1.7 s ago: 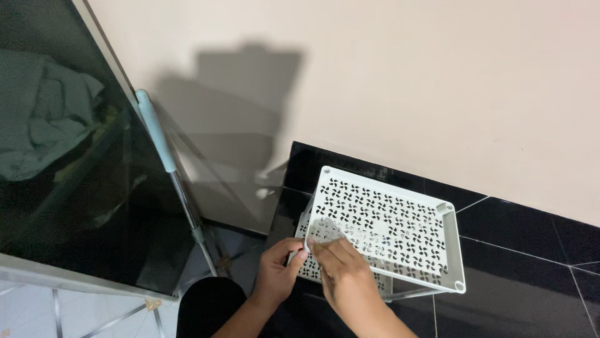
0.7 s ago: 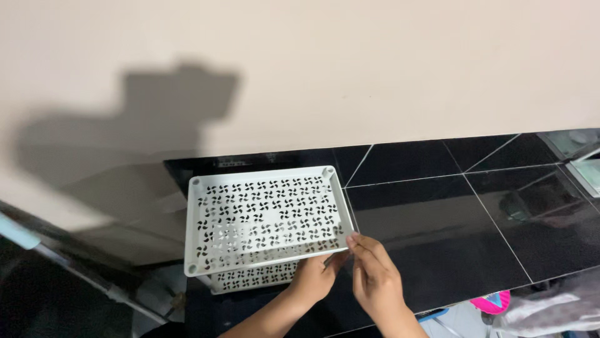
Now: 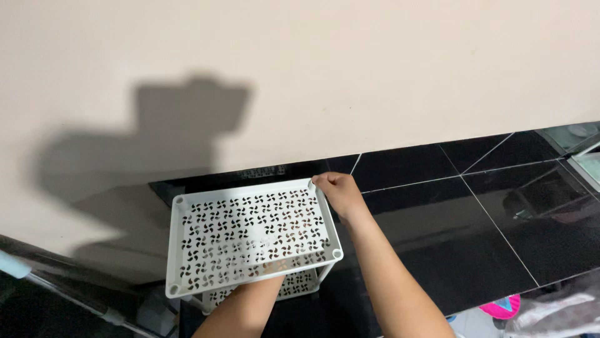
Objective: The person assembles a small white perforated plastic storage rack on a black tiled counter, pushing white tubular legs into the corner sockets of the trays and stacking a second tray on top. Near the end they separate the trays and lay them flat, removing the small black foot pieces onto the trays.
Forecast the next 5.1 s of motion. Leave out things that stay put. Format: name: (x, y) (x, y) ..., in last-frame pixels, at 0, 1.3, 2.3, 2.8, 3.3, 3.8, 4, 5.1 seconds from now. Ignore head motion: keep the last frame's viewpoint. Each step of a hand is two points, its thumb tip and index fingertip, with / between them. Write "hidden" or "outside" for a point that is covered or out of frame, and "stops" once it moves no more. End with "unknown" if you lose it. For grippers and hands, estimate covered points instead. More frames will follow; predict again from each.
white perforated plastic tray: (251, 235) (259, 239) (247, 276) (270, 245) (281, 232) (280, 233) (280, 234) (272, 238)
white perforated tray with legs: (261, 280) (256, 295) (231, 321) (253, 295) (258, 288) stops
left hand: (294, 219)/(293, 211) (300, 296)/(300, 286) outside (182, 231)/(188, 216) (209, 211)/(218, 205) (211, 215)/(219, 211) (206, 214)/(220, 210) (191, 208)/(210, 216)
right hand: (315, 179)/(309, 183) (303, 172)/(304, 167) (176, 209)/(179, 220) (191, 206)/(196, 210) (202, 202)/(211, 200) (200, 206)/(211, 210) (200, 208)/(211, 210) (317, 184)/(309, 181)

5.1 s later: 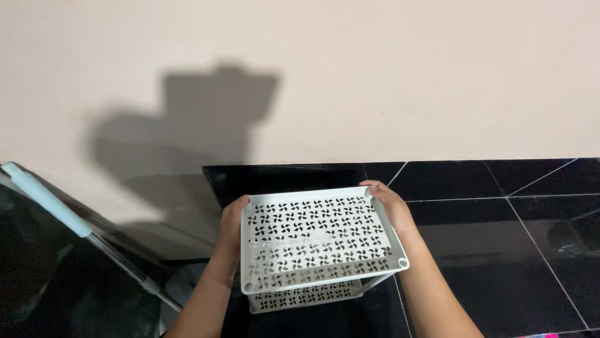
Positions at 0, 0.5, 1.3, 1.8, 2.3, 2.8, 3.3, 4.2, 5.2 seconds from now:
left hand: (246, 197)/(261, 207) (245, 192)/(260, 192) (245, 199)/(264, 208) (240, 203)/(258, 211) (217, 233)/(236, 225) (212, 267)/(222, 251) (242, 257)/(250, 243) (250, 187)/(265, 189) (250, 313)/(246, 295)
right hand: (370, 189)/(361, 185) (373, 189)/(363, 185) (425, 283)/(378, 279) (400, 274)/(382, 280) (402, 280)/(369, 271) (425, 260)/(402, 243) (400, 257)/(385, 241) (365, 186)/(354, 183) (359, 297)/(358, 286)

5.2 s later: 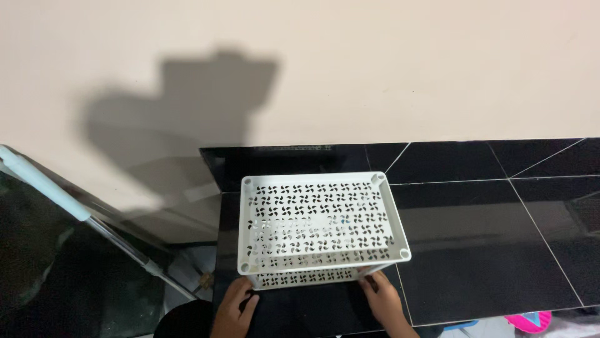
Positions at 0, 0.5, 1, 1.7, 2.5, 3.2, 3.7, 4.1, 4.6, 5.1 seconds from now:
white perforated plastic tray: (321, 222) (320, 221) (319, 227) (305, 238) (335, 195) (340, 191) (345, 194) stops
white perforated tray with legs: (307, 269) (310, 258) (297, 275) (302, 254) (326, 233) stops
left hand: (255, 295)/(251, 278) (279, 318)/(282, 305) (250, 267)/(250, 254) (258, 245)/(252, 232) (279, 236)/(277, 226) (283, 230)/(290, 221) (264, 219)/(279, 213) (285, 177)/(290, 164) (289, 174)/(293, 166) (285, 174)/(289, 162)
right hand: (362, 280)/(361, 270) (365, 244)/(366, 236) (337, 292)/(330, 270) (357, 282)/(358, 272) (383, 193)/(380, 187) (293, 242)/(283, 227) (299, 232)/(288, 219) (290, 175)/(276, 167) (286, 176)/(280, 172) (286, 176)/(280, 169)

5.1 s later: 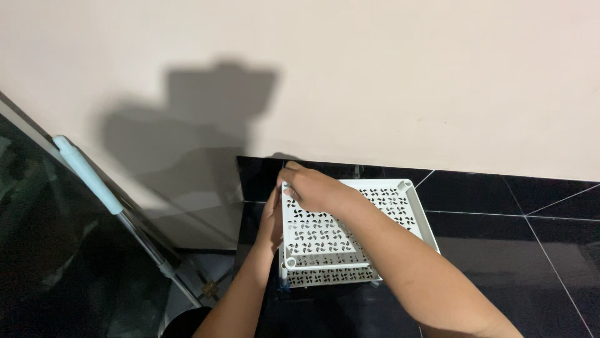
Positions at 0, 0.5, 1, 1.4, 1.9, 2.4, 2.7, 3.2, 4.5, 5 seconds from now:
white perforated plastic tray: (354, 223) (353, 220) (347, 219) (344, 222) (330, 221) (332, 216) (334, 216) (332, 219) (327, 210) (352, 208)
left hand: (285, 192)/(291, 178) (294, 191)/(299, 193) (272, 200)/(268, 183) (333, 305)/(334, 309) (397, 264)/(402, 260) (394, 266)/(399, 260) (399, 266)/(402, 263) (396, 267)/(399, 264) (371, 214)/(366, 199) (349, 204)/(350, 194)
right hand: (285, 193)/(280, 184) (287, 188)/(289, 179) (301, 191)/(294, 164) (427, 229)/(420, 218) (403, 265)/(403, 251) (401, 267)/(402, 256) (400, 268)/(402, 257) (404, 267)/(401, 255) (399, 181)/(394, 184) (425, 188)/(415, 186)

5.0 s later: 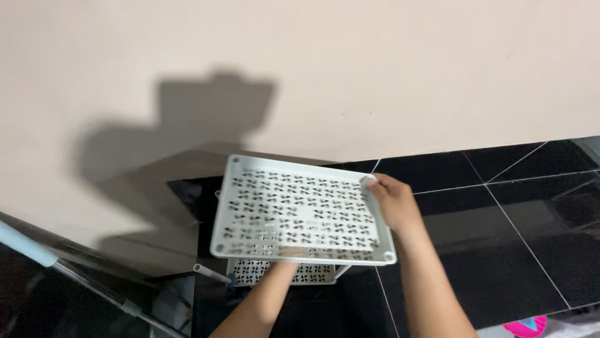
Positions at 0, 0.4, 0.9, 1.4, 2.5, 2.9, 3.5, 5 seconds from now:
white perforated plastic tray: (303, 212) (374, 202) (416, 219) (372, 228) (380, 220) (380, 220) (380, 220) (367, 226)
white perforated tray with legs: (281, 266) (281, 266) (281, 266) (281, 266) (295, 252) (291, 256) (289, 257) (277, 264)
white tubular leg: (342, 271) (342, 271) (342, 271) (342, 271) (353, 261) (348, 272) (345, 275) (439, 191)
left hand: (305, 207)/(308, 195) (297, 191)/(314, 177) (360, 224)/(359, 207) (348, 236)/(329, 228) (317, 290)/(322, 278) (336, 283)/(336, 277) (332, 283)/(333, 278) (383, 252)/(382, 235)
right hand: (370, 180)/(363, 179) (440, 187)/(432, 186) (470, 216)/(467, 206) (408, 211)/(409, 206) (341, 280)/(341, 268) (337, 281)/(337, 277) (335, 281)/(334, 277) (410, 204)/(413, 201)

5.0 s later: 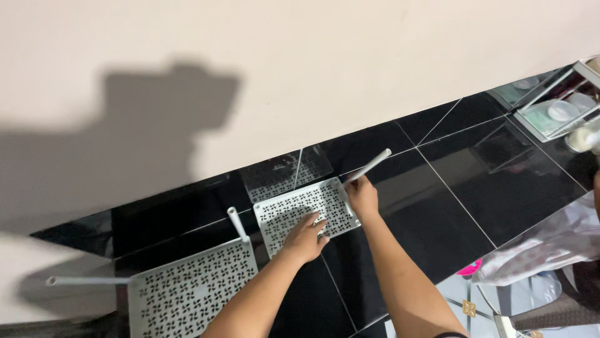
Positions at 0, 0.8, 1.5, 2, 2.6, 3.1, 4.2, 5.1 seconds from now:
white perforated tray with legs: (197, 293) (197, 293) (197, 293) (207, 286) (208, 285) (209, 284) (207, 290) (198, 292)
white tubular leg: (367, 167) (353, 157) (349, 155) stops
white tubular leg: (238, 224) (238, 224) (238, 224) (236, 221) (242, 222) (237, 231) (260, 191) (255, 185)
left hand: (328, 238)/(325, 219) (325, 250)/(333, 231) (313, 247)/(315, 244) (257, 240)/(251, 221) (258, 233)/(256, 222) (261, 237)/(256, 223) (290, 258)/(282, 253) (287, 266)/(281, 247)
right hand: (347, 182)/(349, 178) (341, 178)/(342, 175) (342, 180)/(348, 173) (255, 234)/(254, 227) (259, 230)/(259, 224) (261, 229)/(259, 224) (269, 200)/(269, 199) (270, 198)/(279, 195)

